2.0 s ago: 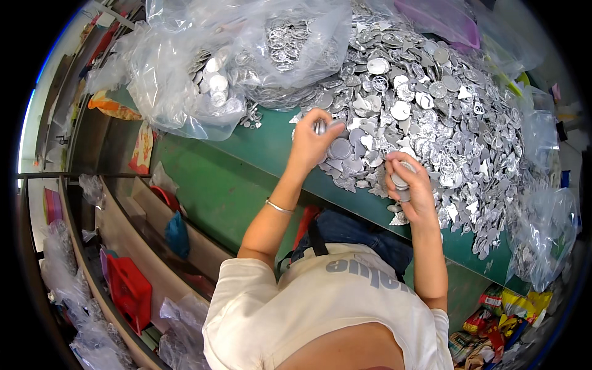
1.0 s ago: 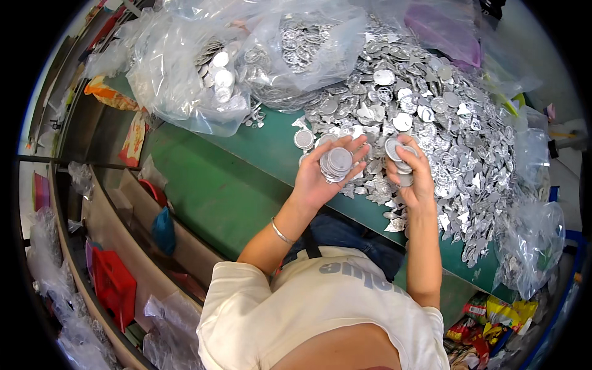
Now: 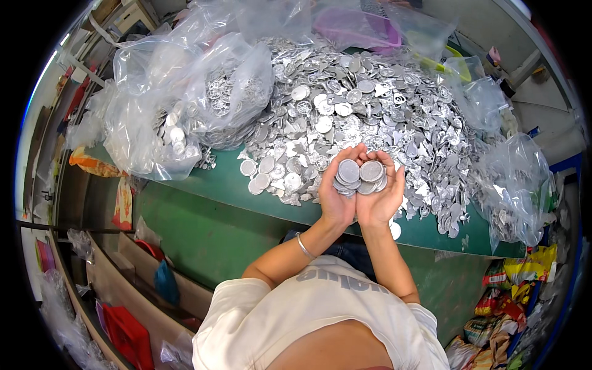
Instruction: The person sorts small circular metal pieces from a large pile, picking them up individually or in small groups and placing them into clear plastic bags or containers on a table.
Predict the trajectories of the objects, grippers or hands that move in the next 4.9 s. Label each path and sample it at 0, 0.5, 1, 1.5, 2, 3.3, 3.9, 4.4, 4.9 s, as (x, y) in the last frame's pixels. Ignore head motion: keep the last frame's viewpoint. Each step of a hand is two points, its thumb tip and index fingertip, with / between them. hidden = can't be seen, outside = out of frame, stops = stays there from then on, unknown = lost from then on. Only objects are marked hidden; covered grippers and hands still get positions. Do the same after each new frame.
stack of round metal discs: (347, 176) (380, 175) (448, 125) (482, 97) hidden hidden hidden hidden hidden
stack of round metal discs: (372, 176) (385, 174) (450, 126) (483, 98) hidden hidden hidden hidden hidden
stack of round metal discs: hidden hidden hidden hidden hidden (263, 180) (254, 169) (258, 178) (263, 187)
stack of round metal discs: hidden hidden hidden hidden hidden (282, 160) (291, 162) (298, 164) (311, 156)
left hand: (332, 159)/(351, 145) (379, 172)/(384, 154) (435, 172)/(435, 146) (477, 89)/(483, 85) (436, 64)/(444, 59) (267, 188)/(260, 167) (258, 174)/(252, 157) (246, 175)/(248, 171) (270, 189)/(258, 180)
right hand: (402, 167)/(380, 154) (382, 177)/(387, 158) (430, 171)/(419, 159) (486, 91)/(475, 86) (474, 94)/(471, 89) (281, 156)/(277, 149) (302, 178)/(300, 170) (301, 163)/(306, 158) (310, 153)/(315, 150)

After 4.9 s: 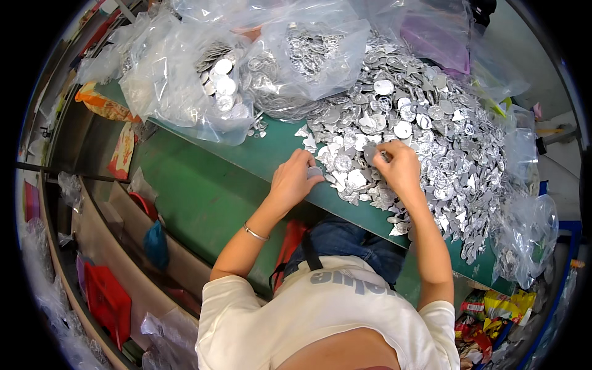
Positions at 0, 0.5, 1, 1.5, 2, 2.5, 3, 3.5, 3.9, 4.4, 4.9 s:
stack of round metal discs: (314, 173) (322, 177) (353, 179) (321, 177) hidden hidden hidden hidden hidden hidden (336, 163)
stack of round metal discs: (377, 155) (421, 178) hidden hidden hidden hidden hidden hidden hidden hidden (459, 167)
left hand: (321, 177)/(311, 164) (329, 167)/(335, 161) (355, 187)/(349, 173) (329, 171)/(332, 169) (358, 184)/(361, 181) (343, 156)/(350, 148) (343, 158)/(337, 148) (335, 163)/(338, 160) (328, 166)/(339, 162) (322, 162)/(331, 159) (347, 152)/(355, 146)
right hand: (378, 153)/(381, 151) (423, 156)/(417, 151) (372, 173)/(374, 171) (398, 162)/(397, 166) (436, 210)/(435, 204) (439, 210)/(441, 205) (435, 152)/(439, 146) (426, 142)/(430, 135) (428, 142)/(431, 141) (416, 140)/(421, 140) (466, 153)/(459, 141)

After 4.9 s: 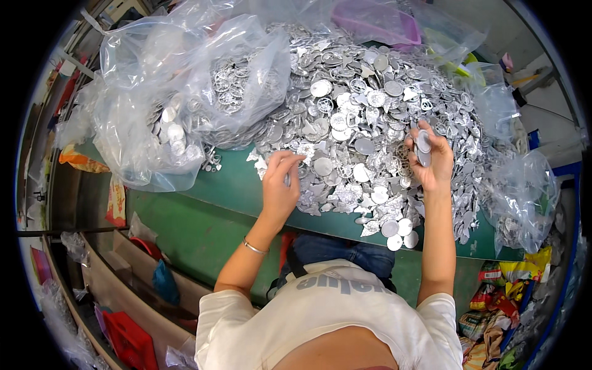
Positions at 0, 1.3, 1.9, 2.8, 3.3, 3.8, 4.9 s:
stack of round metal discs: (288, 179) hidden (306, 167) (305, 139) (304, 126) hidden (355, 185)
stack of round metal discs: (423, 148) (432, 141) (414, 198) (403, 214) (403, 215) (400, 214) (388, 201)
left hand: (296, 164)/(303, 157) (322, 96)/(312, 81) (318, 142)/(328, 146) (322, 109)/(311, 95) (314, 126)/(314, 119) (318, 115)/(314, 103) (346, 154)/(371, 154)
right hand: (427, 131)/(417, 120) (432, 132)/(423, 120) (424, 168)/(419, 181) (404, 191)/(399, 194) (404, 192)/(399, 193) (402, 191)/(397, 192) (409, 180)/(393, 177)

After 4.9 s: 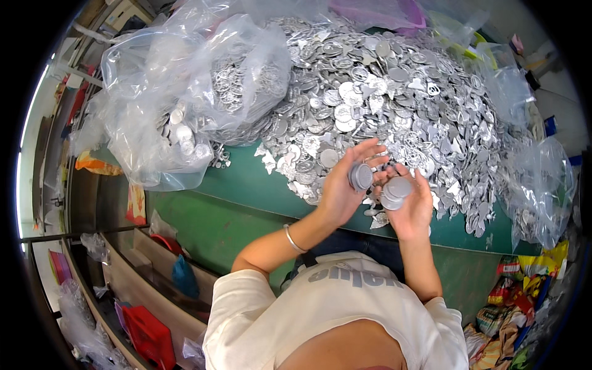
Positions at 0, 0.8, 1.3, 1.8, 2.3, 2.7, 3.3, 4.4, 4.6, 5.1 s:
stack of round metal discs: (361, 177) (429, 195) (501, 92) hidden hidden hidden hidden hidden hidden hidden
stack of round metal discs: (396, 192) (429, 195) (501, 92) hidden hidden hidden hidden hidden hidden hidden
stack of round metal discs: hidden hidden hidden hidden hidden (392, 198) (386, 250) (432, 237) (436, 234) (442, 239)
round silver metal disc: hidden hidden hidden hidden hidden hidden hidden (474, 217) (472, 221) (454, 236)
left hand: (349, 145)/(376, 144) (346, 188)/(336, 164) (315, 202)/(322, 197) (353, 212)/(361, 202) (394, 221)/(401, 208) (395, 196)/(392, 189) (398, 240)/(401, 238) (447, 229)/(450, 227) (451, 227)/(453, 225) (457, 223)/(455, 230)
right hand: (418, 169)/(400, 166) (441, 176)/(438, 169) (511, 80)/(504, 81) (442, 232)/(445, 217) (411, 225)/(420, 209) (422, 222)/(429, 217) (423, 219)/(434, 210) (468, 225)/(474, 225) (468, 232)/(477, 229) (462, 235)/(471, 231)

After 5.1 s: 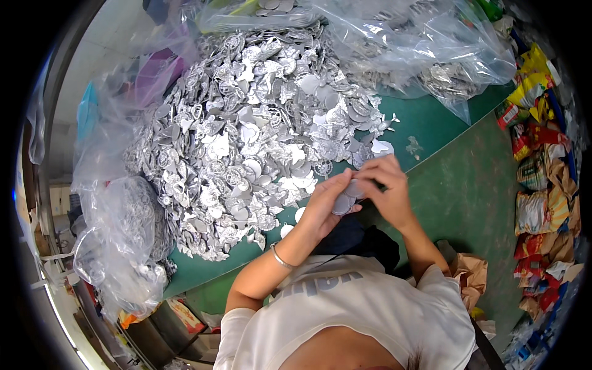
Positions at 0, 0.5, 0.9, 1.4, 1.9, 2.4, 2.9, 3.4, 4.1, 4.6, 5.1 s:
stack of round metal discs: (344, 201) (343, 203) (357, 195) (345, 197) (346, 195) (341, 198) (341, 200) (339, 203) (335, 202) (329, 202) (333, 196)
round silver metal disc: (382, 149) (396, 144) hidden hidden hidden hidden hidden hidden hidden hidden hidden
round silver metal disc: hidden hidden hidden hidden hidden hidden hidden (310, 85) (316, 112) (318, 124) (336, 169)
left hand: (345, 173)/(359, 176) (350, 185)/(358, 175) (358, 177)/(369, 171) (350, 187)/(352, 183) (343, 179)/(354, 170) (340, 177)/(354, 168) (339, 172)/(351, 177) (329, 169)/(337, 189) (329, 172)/(334, 190) (323, 172)/(332, 183) (318, 168)/(340, 162)
right hand: (362, 180)/(369, 166) (401, 145)/(404, 135) (377, 144)/(379, 134) (367, 123)/(363, 110) (378, 115)/(382, 111) (369, 117)/(374, 111) (349, 110)/(354, 88) (327, 111)/(327, 98) (334, 123)/(333, 116) (341, 130)/(339, 115) (336, 169)/(338, 161)

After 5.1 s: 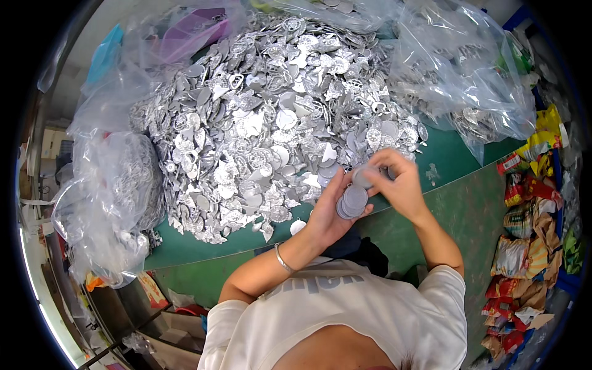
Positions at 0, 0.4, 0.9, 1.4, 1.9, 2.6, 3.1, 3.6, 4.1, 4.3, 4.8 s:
stack of round metal discs: (352, 202) (356, 209) (354, 205) (348, 214) (348, 218) (345, 220) (347, 220) (330, 233) (285, 237) (280, 239) (277, 233)
left hand: (346, 171)/(365, 171) (364, 195)/(370, 179) (353, 182)/(368, 177) (353, 196)/(366, 190) (352, 189)/(364, 198) (354, 196)/(364, 203) (350, 198)/(363, 196) (336, 207)/(341, 217) (283, 215)/(290, 209) (278, 219)/(283, 212) (278, 221)/(286, 202)
right hand: (364, 177)/(366, 169) (390, 126)/(397, 121) (377, 156)/(380, 143) (388, 136)/(395, 127) (357, 144)/(359, 128) (369, 165)/(373, 150) (352, 184)/(355, 173) (340, 173)/(332, 160) (287, 159)/(294, 147) (283, 164)/(285, 152) (320, 180)/(314, 175)

